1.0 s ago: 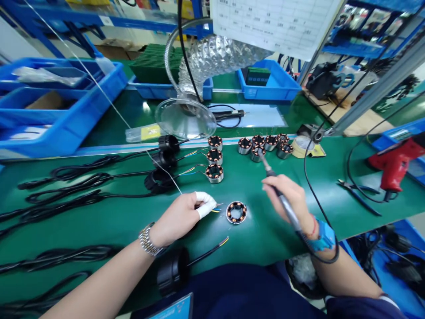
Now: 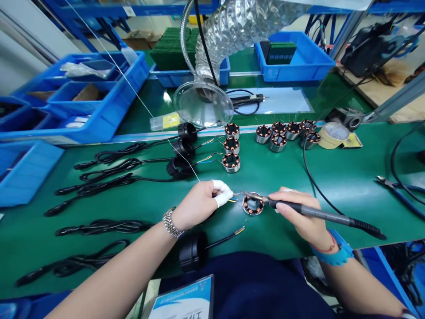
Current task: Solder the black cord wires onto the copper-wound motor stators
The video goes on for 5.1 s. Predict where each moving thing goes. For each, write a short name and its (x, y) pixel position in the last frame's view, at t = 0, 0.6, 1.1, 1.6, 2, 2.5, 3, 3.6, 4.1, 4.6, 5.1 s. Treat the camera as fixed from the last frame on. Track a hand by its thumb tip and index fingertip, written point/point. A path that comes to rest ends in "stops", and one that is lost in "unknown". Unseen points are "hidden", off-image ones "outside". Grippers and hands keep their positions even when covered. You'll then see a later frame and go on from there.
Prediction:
soldering iron: (305, 210) (303, 210) (303, 212) (303, 212) (308, 212) (310, 213) (308, 212) (303, 216) (290, 215) (263, 218) (267, 214)
black cord with round cap: (136, 227) (137, 226) (139, 226) (139, 225) (139, 225) (140, 225) (139, 225) (139, 225) (137, 227) (118, 233) (115, 236)
thin silver solder wire: (154, 119) (156, 120) (157, 121) (158, 122) (159, 123) (158, 123) (158, 123) (158, 122) (157, 122) (142, 114) (147, 107)
left hand: (233, 194)/(230, 200) (234, 195)/(230, 201) (233, 195)/(230, 201) (232, 195)/(230, 200) (232, 195)/(229, 198) (232, 195)/(229, 199) (233, 195)/(230, 199) (235, 194)/(230, 198) (236, 195)/(231, 199) (227, 207)/(234, 211) (229, 210)/(231, 213)
right hand: (277, 205)/(269, 200) (273, 206)/(265, 200) (273, 208)/(264, 202) (273, 209)/(264, 203) (278, 208)/(269, 201) (280, 209)/(272, 201) (278, 208)/(272, 198) (274, 206)/(270, 193) (264, 205)/(262, 200) (244, 210)/(238, 201) (241, 213)/(244, 194)

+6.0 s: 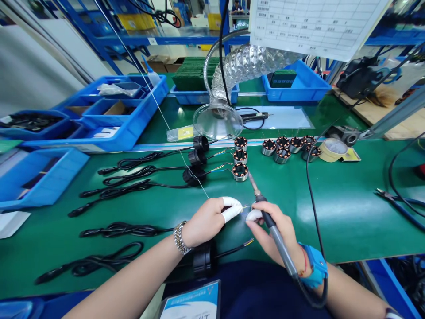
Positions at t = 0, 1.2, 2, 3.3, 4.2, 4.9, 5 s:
soldering iron: (272, 228) (269, 217) (312, 229) (310, 228) (314, 227) (293, 229) (283, 228)
copper-wound motor stator: (259, 218) (258, 210) stops
black cord with round cap: (148, 230) (149, 230) (155, 227) stops
thin silver solder wire: (169, 127) (173, 130) (177, 135) stops
right hand: (253, 220)/(253, 203) (254, 213)/(251, 199) (285, 225)/(276, 217) (284, 224)/(275, 216) (288, 223)/(279, 214) (271, 220)/(270, 213) (263, 222)/(261, 213)

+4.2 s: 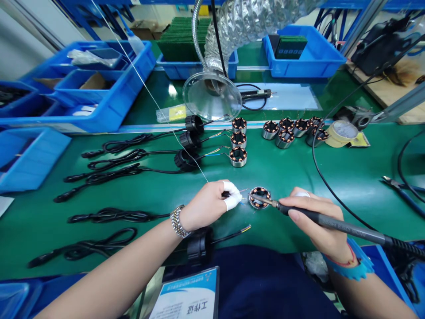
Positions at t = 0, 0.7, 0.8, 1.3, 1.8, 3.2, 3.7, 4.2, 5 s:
soldering iron: (321, 219) (296, 220) (285, 218) (273, 217) (276, 212) (270, 205) (272, 208) (277, 209) (322, 230)
black cord with round cap: (141, 215) (142, 216) (141, 216) (134, 219) (131, 219) (127, 222) (131, 221) (135, 222) (144, 218)
thin silver solder wire: (161, 110) (161, 109) (161, 109) (150, 107) (151, 101) (155, 103) (155, 104) (156, 106) (160, 114)
left hand: (240, 198)/(240, 203) (241, 198)/(240, 203) (241, 197)/(239, 203) (236, 207)/(243, 209) (237, 207)/(240, 208) (238, 198)/(239, 202) (240, 198)/(241, 201) (240, 199)/(239, 205) (238, 201)/(237, 208)
right hand: (290, 213)/(281, 203) (271, 209)/(270, 202) (262, 211)/(261, 201) (253, 210)/(249, 202) (251, 210)/(254, 192) (249, 200)/(248, 178) (249, 199)/(249, 185) (252, 201)/(257, 185) (292, 223)/(281, 215)

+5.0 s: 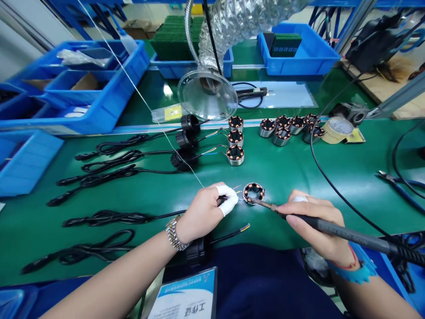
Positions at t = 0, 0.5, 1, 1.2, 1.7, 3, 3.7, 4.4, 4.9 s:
soldering iron: (319, 224) (316, 222) (315, 224) (317, 224) (319, 224) (392, 159) (305, 196) (309, 203) (307, 207)
copper-wound motor stator: (254, 194) (254, 194) (254, 194) (254, 194) (254, 194) (254, 194) (254, 194) (274, 221) (272, 226)
black cord with round cap: (139, 218) (139, 218) (140, 216) (141, 216) (142, 216) (134, 220) (136, 221) (107, 226) (97, 228)
thin silver solder wire: (153, 113) (152, 114) (152, 114) (153, 114) (154, 114) (151, 111) (149, 108) (169, 94) (157, 98)
left hand: (235, 199)/(235, 206) (235, 199)/(235, 205) (236, 198)/(236, 205) (236, 197)/(236, 204) (236, 198)/(237, 204) (241, 199)/(238, 204) (222, 184)/(225, 179) (224, 195)/(219, 205) (220, 199)/(212, 212)
right hand: (289, 218)/(278, 211) (283, 216)/(273, 209) (281, 219)/(270, 211) (283, 219)/(272, 211) (287, 219)/(276, 210) (373, 140)/(372, 132) (290, 189)/(282, 183) (275, 194)/(270, 189) (274, 197)/(266, 192)

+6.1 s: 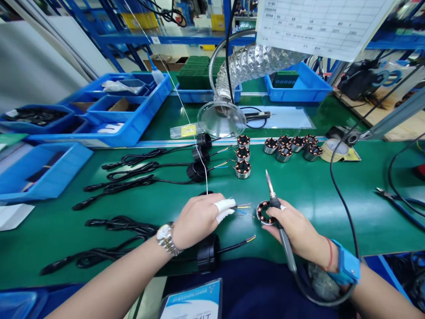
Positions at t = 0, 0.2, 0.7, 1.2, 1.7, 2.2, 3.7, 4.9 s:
soldering iron: (280, 223) (283, 222) (327, 189) (301, 181) (298, 179) (323, 214) (322, 236) (315, 251)
black cord with round cap: (149, 229) (154, 228) (168, 226) (170, 223) (168, 223) (167, 222) (168, 223) (172, 220)
thin silver solder wire: (189, 121) (191, 123) (194, 128) (195, 128) (193, 128) (190, 130) (194, 130) (195, 131)
left hand: (233, 211)/(236, 205) (237, 213)/(242, 204) (245, 207)/(245, 208) (247, 208)/(247, 211) (246, 207)/(247, 210) (250, 213)/(251, 209) (252, 212)/(253, 215) (251, 208)/(253, 210)
right hand: (269, 228)/(264, 217) (271, 223)/(268, 213) (304, 186)/(295, 188) (285, 181)/(280, 189) (283, 180)/(279, 187) (306, 217)/(301, 204) (307, 235)/(302, 222) (292, 242)/(285, 228)

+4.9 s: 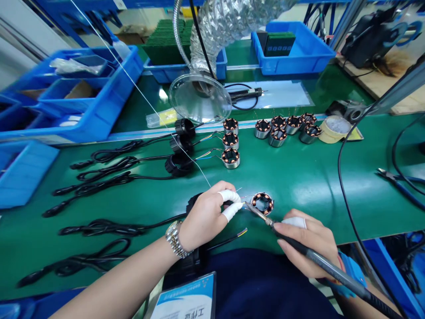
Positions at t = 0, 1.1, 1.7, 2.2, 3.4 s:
soldering iron: (309, 253) (312, 252) (318, 254) (373, 171) (312, 211)
copper-wound motor stator: (262, 204) (262, 204) (262, 204) (262, 204) (272, 225)
black cord with round cap: (136, 229) (136, 230) (135, 230) (124, 234) (90, 243)
thin silver solder wire: (157, 114) (157, 114) (157, 115) (157, 109) (151, 105)
left hand: (239, 203)/(241, 205) (239, 203)/(241, 203) (239, 203)/(241, 203) (240, 203)/(240, 207) (216, 207)/(214, 211)
right hand: (283, 240)/(274, 229) (286, 240)/(277, 228) (291, 240)/(282, 227) (346, 162)/(348, 146) (270, 199)/(266, 193)

